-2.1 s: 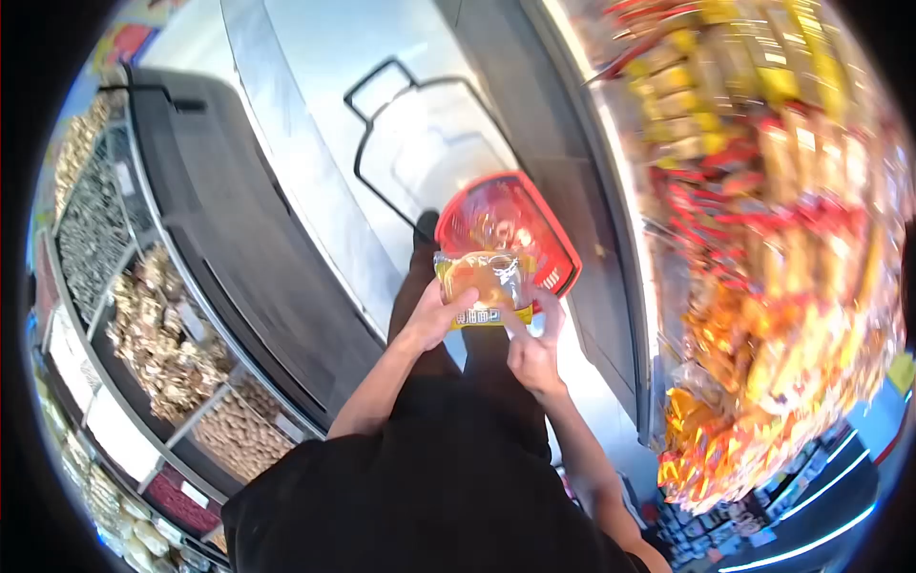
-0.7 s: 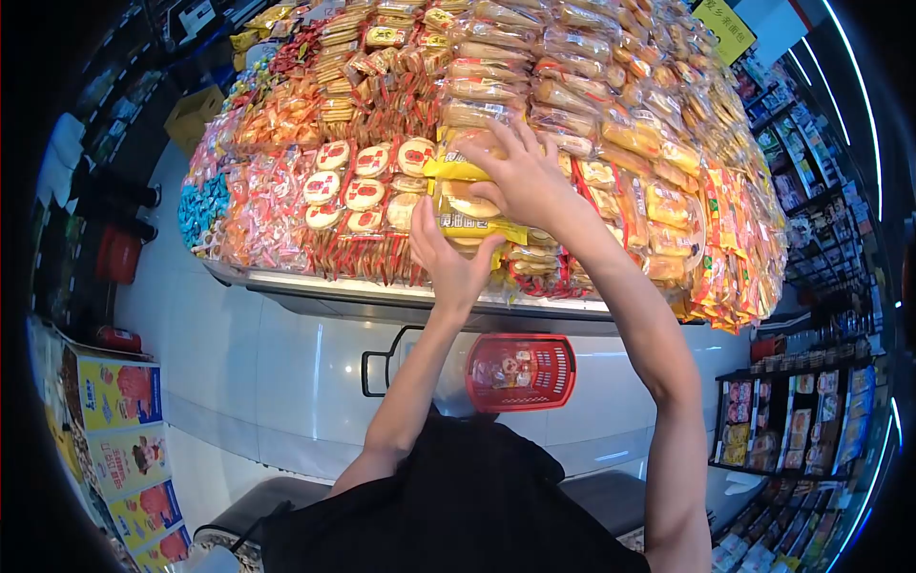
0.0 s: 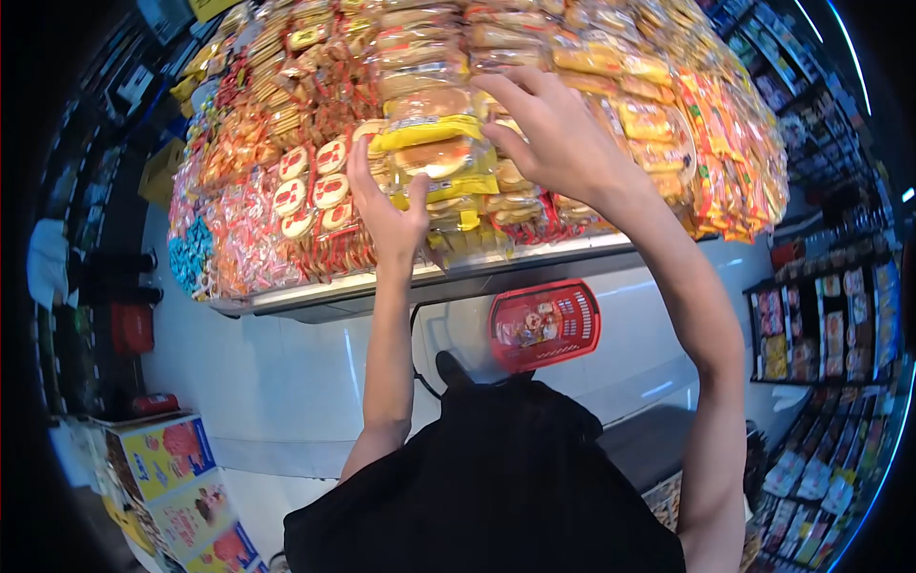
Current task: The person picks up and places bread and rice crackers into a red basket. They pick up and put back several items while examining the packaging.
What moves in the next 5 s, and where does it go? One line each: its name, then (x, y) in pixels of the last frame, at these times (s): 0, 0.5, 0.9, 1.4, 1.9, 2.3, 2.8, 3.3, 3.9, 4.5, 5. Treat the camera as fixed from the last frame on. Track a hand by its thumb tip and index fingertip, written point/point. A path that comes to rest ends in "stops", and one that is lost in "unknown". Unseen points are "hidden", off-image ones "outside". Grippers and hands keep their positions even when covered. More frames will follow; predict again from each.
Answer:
left hand: (424, 172)/(365, 140) (463, 205)/(409, 174) (478, 201)/(427, 160) (418, 307)/(418, 309) (500, 357)/(500, 355) (577, 354)/(574, 351) (552, 345)/(548, 344) (551, 341)/(547, 340) (558, 341)/(554, 342) (562, 338)/(555, 336) (562, 337)/(555, 335)
right hand: (495, 129)/(481, 81) (475, 132)/(456, 108) (477, 135)/(462, 101) (620, 298)/(621, 283) (631, 322)/(629, 314) (591, 322)/(584, 315) (525, 331)/(512, 327) (540, 334)/(528, 328) (550, 325)/(533, 319) (557, 333)/(540, 325) (558, 331)/(540, 329)

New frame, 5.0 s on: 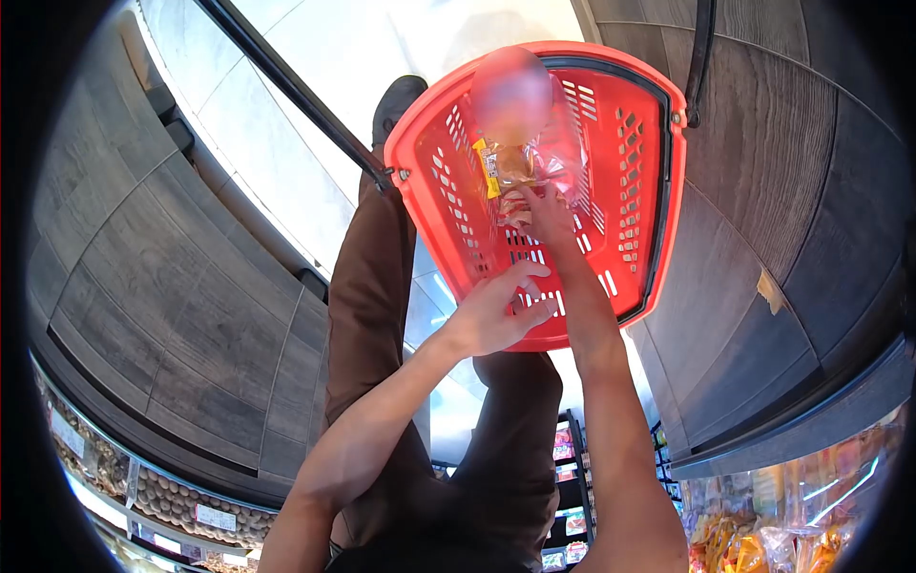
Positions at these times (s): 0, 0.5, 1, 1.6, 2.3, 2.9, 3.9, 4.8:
left hand: (544, 306)/(543, 274) (544, 307)/(543, 274) (507, 342)/(492, 242) unknown
right hand: (525, 230)/(522, 187) (518, 239)/(522, 191) (577, 384)/(602, 313) unknown

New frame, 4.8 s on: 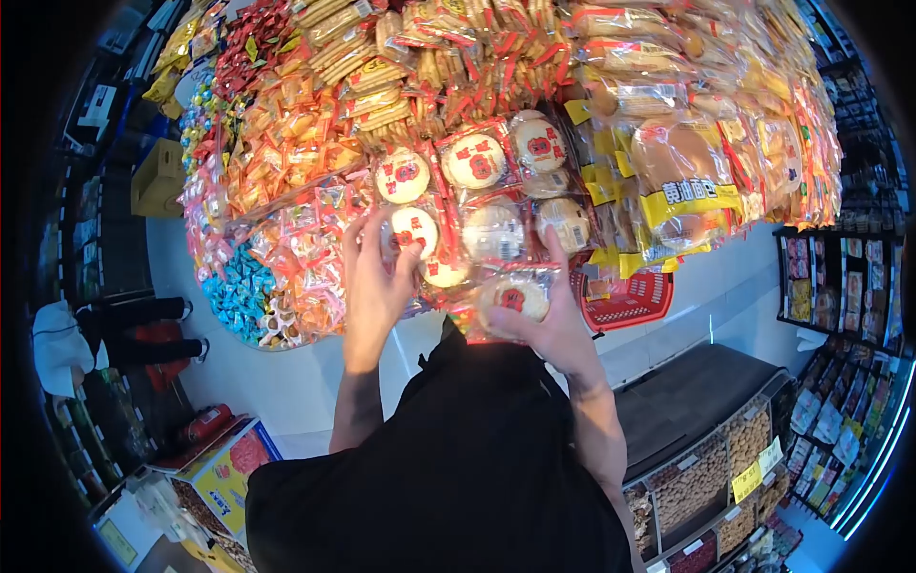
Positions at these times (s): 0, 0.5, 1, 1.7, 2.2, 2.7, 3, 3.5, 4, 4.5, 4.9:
white round rice cracker packet: (494, 232) (494, 232) (494, 232) (485, 219) (502, 238) (515, 237) (509, 240) (508, 241) (493, 230) stops
round rice cracker packet with red logo: (515, 302) (535, 290) (508, 299) (597, 371) (590, 367) (529, 320) (526, 312) (516, 333) (496, 345) (510, 307) (520, 276)
bear-shaped cake packet: (509, 305) (490, 281) (503, 273) (568, 339) (565, 344) hidden hidden hidden hidden hidden hidden
left hand: (415, 244)/(386, 212) (414, 245)/(386, 213) (436, 236)/(421, 204) (547, 234)/(563, 182) (476, 269)/(505, 226) (481, 278)/(512, 234) (485, 279)/(519, 229) (487, 275)/(522, 255) (383, 231)/(347, 200) (430, 227)/(389, 187) (429, 225)/(391, 187)
right hand: (494, 316)/(533, 232) (510, 293)/(525, 254) (494, 297)/(533, 229) (568, 371)/(603, 322) (568, 368)/(599, 324) (511, 330)/(554, 260) (506, 322)/(545, 253) (497, 343)/(527, 274) (500, 350)/(503, 263) (500, 288)/(504, 215) (523, 306)/(513, 203)

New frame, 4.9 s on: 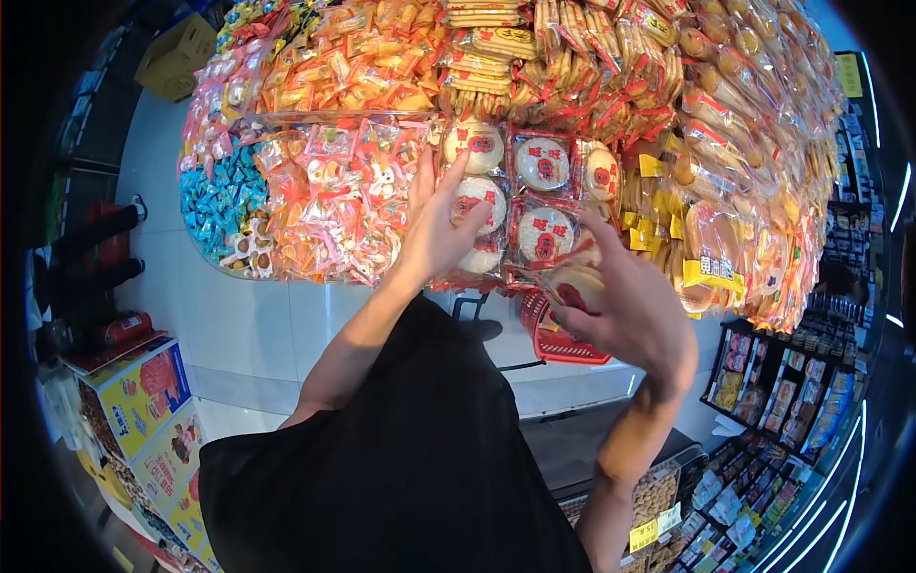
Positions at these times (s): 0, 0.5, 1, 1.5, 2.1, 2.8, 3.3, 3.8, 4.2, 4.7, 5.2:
pale yellow rice cracker packet: hidden (529, 249) (517, 261) (470, 191) (483, 153) (490, 154) (490, 154) (485, 152) (492, 135) (488, 139) (483, 147)
round rice cracker packet with red logo: (577, 289) (593, 292) (584, 309) (592, 322) (590, 327) (574, 304) (603, 264) (598, 252) (620, 265) (592, 252) (596, 263)
bear-shaped cake packet: hidden (547, 260) (538, 269) (557, 277) (557, 285) (515, 282) (401, 208) (423, 208) (412, 187) (408, 193) (403, 201)
left hand: (482, 206)/(460, 154) (532, 270)/(535, 207) (537, 283)/(539, 221) (454, 168)/(435, 139) (484, 134)/(434, 105) (519, 315)/(530, 267) (421, 142)/(427, 159) (459, 143)/(440, 143) (439, 124)/(443, 114) (434, 151)/(452, 146) (443, 151)/(451, 158)
right hand: (570, 317)/(593, 223) (596, 291)/(584, 246) (575, 306)/(590, 262) (587, 317)/(603, 289) (587, 322)/(602, 294) (592, 299)/(579, 272) (606, 292)/(625, 258) (595, 287)/(606, 249) (631, 292)/(649, 276) (596, 286)/(604, 272) (569, 311)/(604, 290)

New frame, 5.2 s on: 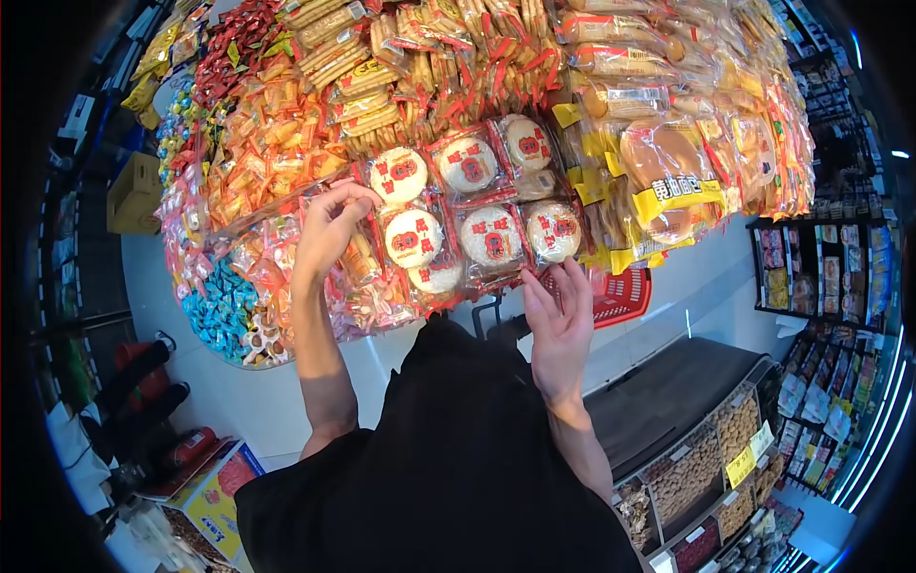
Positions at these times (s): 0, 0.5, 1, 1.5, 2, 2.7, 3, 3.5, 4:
bear-shaped cake packet: (358, 254) (445, 313) (610, 341) (711, 352) (727, 222) (706, 209) stops
left hand: (364, 199)/(375, 201) (417, 228)/(433, 248) (583, 361)/(592, 320) (704, 362)/(714, 366) (710, 297)/(712, 279) (702, 267)/(713, 243) (627, 311)/(623, 304) (601, 405)/(601, 408) (622, 348)/(619, 348)
right hand: (535, 296)/(570, 259) (473, 348)/(495, 289) (645, 353)/(645, 326) (730, 364)/(743, 353) (750, 253)/(757, 248) (735, 251)/(742, 236) (750, 278)/(754, 271) (721, 315)/(720, 308) (711, 291)/(709, 285)

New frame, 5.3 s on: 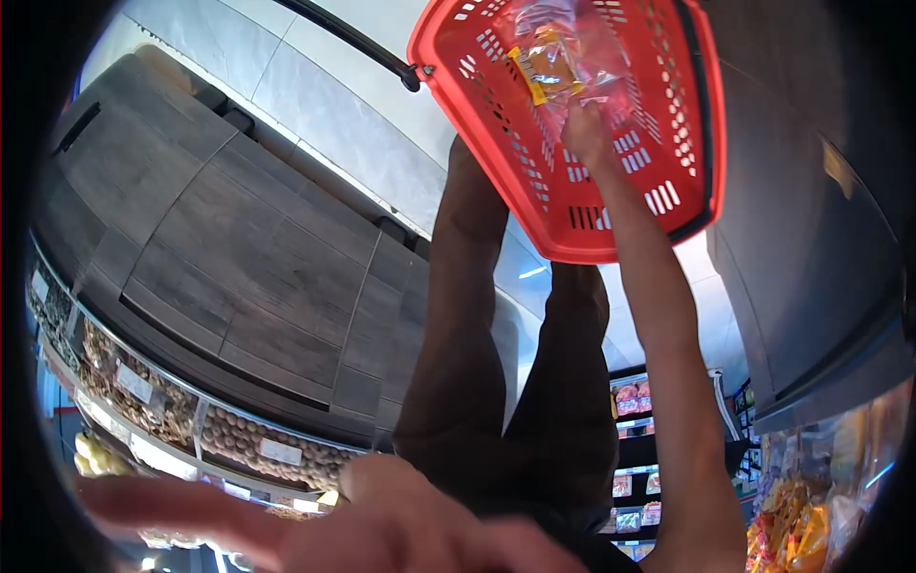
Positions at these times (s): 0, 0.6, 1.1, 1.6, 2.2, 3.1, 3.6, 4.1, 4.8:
yellow-edged brown bread pack: (548, 67) (544, 67) (545, 69) (571, 128) (612, 257) (648, 416) (632, 416) (626, 438) (664, 527)
left hand: outside/(193, 466) (248, 349)/(255, 192) (238, 289)/(239, 126) unknown
right hand: (571, 122)/(575, 102) (536, 64)/(538, 44) (541, 55)/(531, 37) unknown

